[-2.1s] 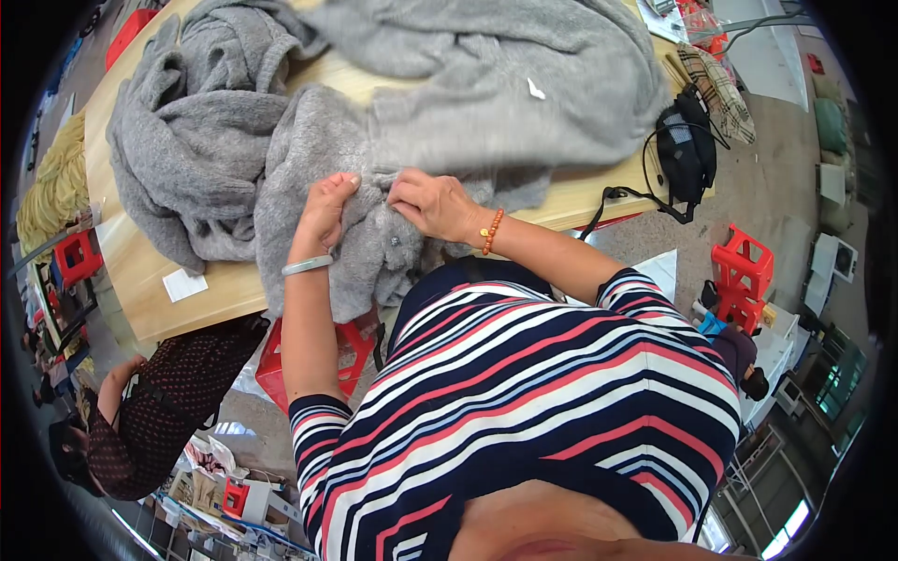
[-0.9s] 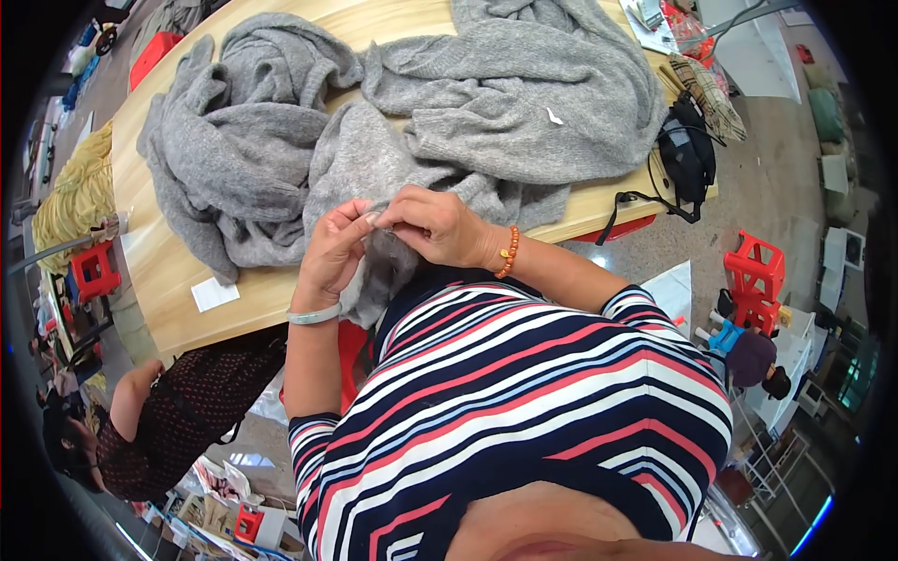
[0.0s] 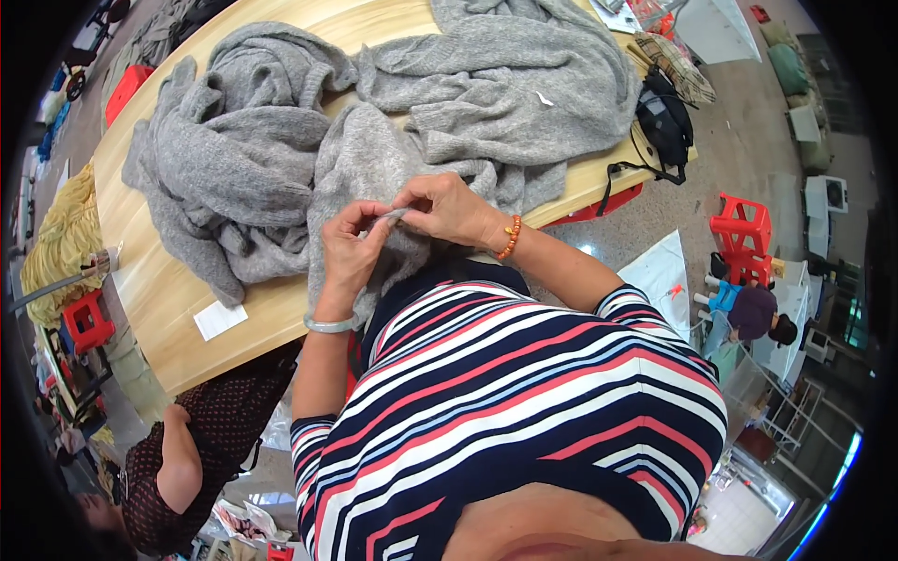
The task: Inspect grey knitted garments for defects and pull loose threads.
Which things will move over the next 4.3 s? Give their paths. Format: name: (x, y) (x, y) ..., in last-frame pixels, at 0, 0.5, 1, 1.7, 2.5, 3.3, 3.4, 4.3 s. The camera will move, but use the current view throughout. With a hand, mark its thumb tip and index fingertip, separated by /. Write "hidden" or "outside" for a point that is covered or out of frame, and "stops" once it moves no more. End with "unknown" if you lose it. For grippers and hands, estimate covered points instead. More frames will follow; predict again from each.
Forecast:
grey knitted cardigan with buttons: (370, 185) (380, 183) (387, 180) (385, 176) (381, 203) (383, 191) stops
left hand: (392, 221)/(389, 212) (404, 228)/(404, 219) (410, 236)/(412, 227) (398, 232)/(397, 222) (375, 232)/(374, 227) (384, 226)/(370, 210) (417, 245)/(401, 230) (408, 232)/(408, 223)
right hand: (409, 219)/(398, 206) (427, 214)/(413, 208) (431, 222)/(425, 214) (418, 218)/(419, 211) (401, 180)/(400, 175) (392, 201)/(400, 199) (391, 195)/(400, 198) (404, 208)/(403, 202)

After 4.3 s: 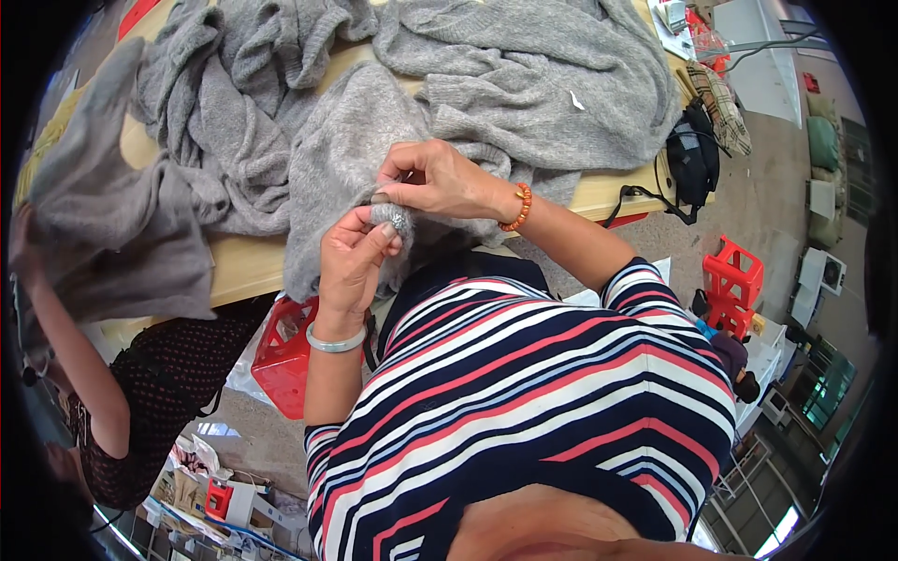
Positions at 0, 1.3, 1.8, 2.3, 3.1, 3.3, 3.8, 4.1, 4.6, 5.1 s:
left hand: (387, 224)/(390, 213) (373, 225)/(376, 220) (369, 223)/(353, 207) (369, 229)/(365, 217) (371, 228)/(364, 221) (372, 232)/(368, 228) (349, 224)/(348, 217) (346, 222)/(348, 218) (349, 217)/(346, 197) (392, 253)/(387, 237)
right hand: (388, 196)/(389, 188) (401, 218)/(393, 207) (396, 223)/(382, 213) (397, 222)/(382, 209) (394, 224)/(393, 214) (390, 225)/(389, 213) (410, 174)/(412, 163) (363, 215)/(359, 210) (368, 199)/(372, 201) (378, 161)/(377, 161)

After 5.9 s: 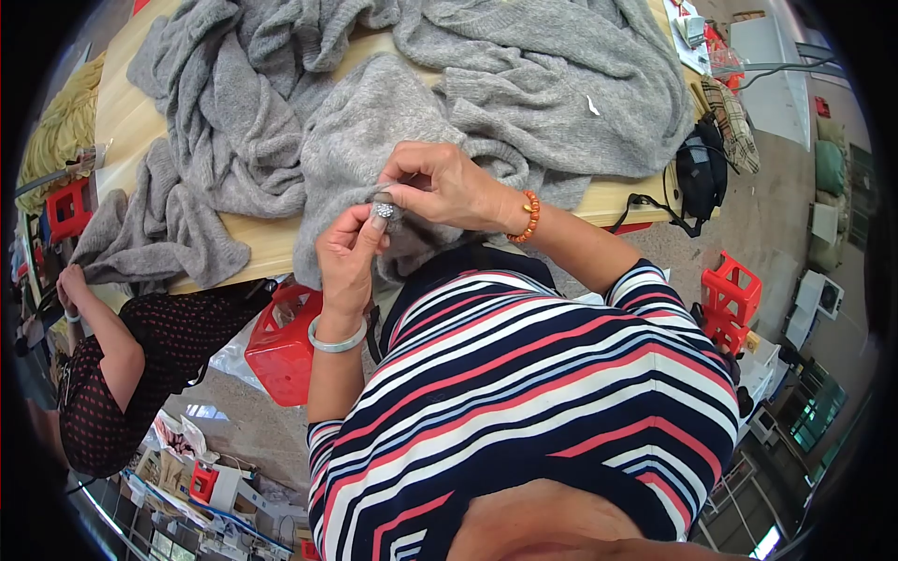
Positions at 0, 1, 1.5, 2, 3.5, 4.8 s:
grey knitted cardigan with buttons: (379, 154) (372, 142) (395, 140) (409, 139) (402, 146) (384, 143)
left hand: (379, 218)/(384, 210) (393, 196)/(399, 199) (402, 196)/(399, 202) (372, 194)/(340, 161) (391, 207)/(391, 201) (371, 202)/(364, 192)
right hand: (395, 194)/(394, 189) (410, 194)/(403, 179) (411, 190)/(411, 179) (398, 201)/(393, 183) (418, 213)/(420, 204) (409, 208)/(400, 195)

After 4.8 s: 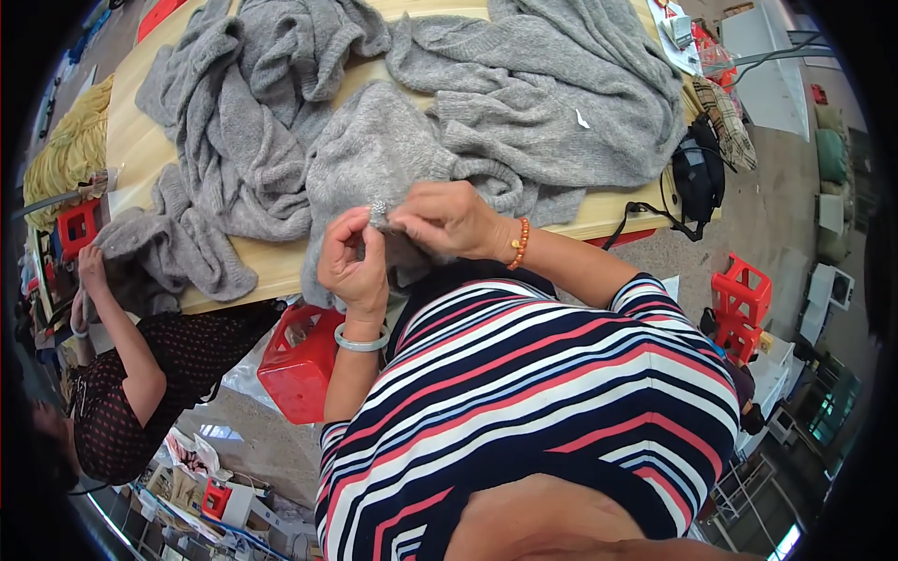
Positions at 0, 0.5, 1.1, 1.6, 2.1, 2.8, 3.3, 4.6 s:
grey knitted cardigan with buttons: (379, 171) (377, 180) (374, 186) (377, 189) (382, 180) (432, 154) (405, 127) hidden
left hand: (371, 226)/(363, 217) (375, 245)/(369, 237) (374, 254)/(367, 252) (362, 258)/(355, 255) (410, 260)/(347, 212) (423, 191)/(384, 140) (372, 140)/(401, 98) (308, 218)/(309, 207)
right hand: (405, 231)/(395, 219) (400, 231)/(390, 220) (391, 242)/(380, 230) (395, 218)/(385, 200) (428, 202)/(411, 175) (452, 186)/(442, 124) (493, 162)/(481, 58) unknown

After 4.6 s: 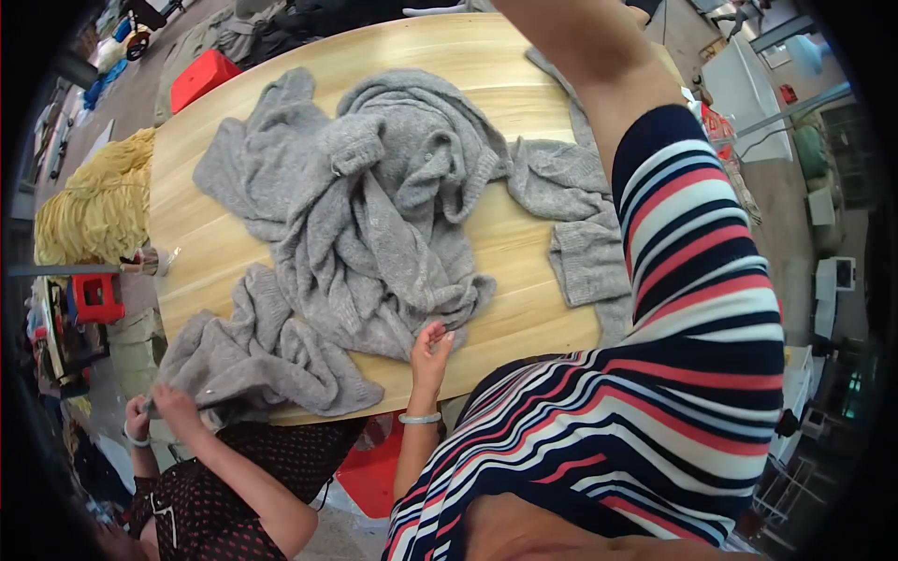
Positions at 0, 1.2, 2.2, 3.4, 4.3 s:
grey knitted cardigan with buttons: (418, 154) (590, 247) (678, 213) (541, 292) (495, 263)
left hand: (451, 336)/(442, 323) (561, 317)/(563, 288) (648, 134)/(661, 112) (499, 427)/(494, 405) (435, 323)/(426, 325)
right hand: outside (727, 219)/(718, 206) (790, 308)/(793, 290) (615, 310)/(610, 308) (469, 182)/(458, 170)

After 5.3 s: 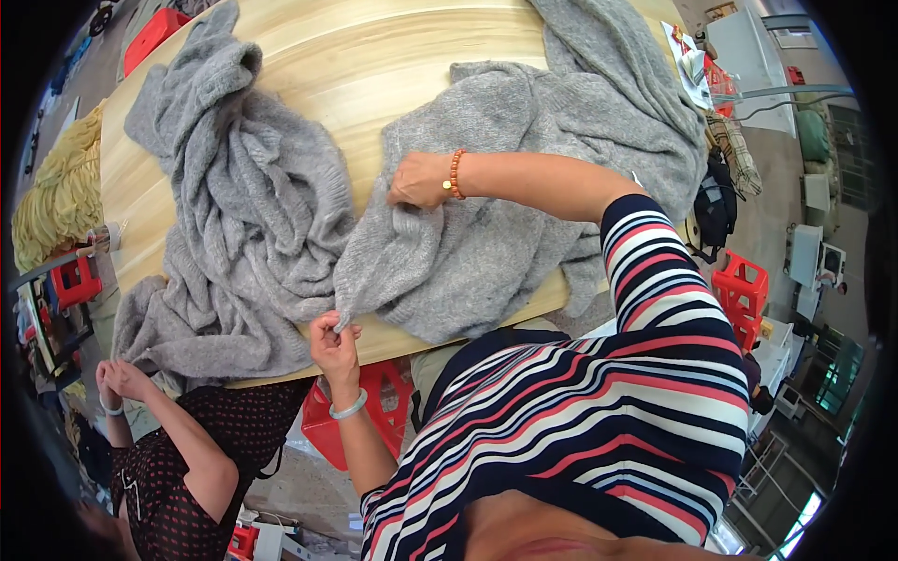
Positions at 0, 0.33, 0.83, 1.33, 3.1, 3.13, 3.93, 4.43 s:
grey knitted cardigan with buttons: (456, 231) (445, 236) (465, 215) (471, 199) (459, 203) (459, 202) (472, 202) (496, 202)
left hand: (346, 323)/(337, 318) (317, 322)/(304, 320) (310, 295)/(299, 298) (420, 288)/(403, 272) (418, 284)/(417, 283) (419, 284)/(417, 283) (412, 246)/(407, 252) (441, 290)/(444, 294)
right hand: (418, 194)/(393, 197) (400, 155)/(409, 146) (454, 71)/(450, 65) (554, 165)/(549, 140) (432, 287)/(434, 280) (432, 287)/(433, 280) (460, 281)/(458, 273) (473, 301)/(468, 290)

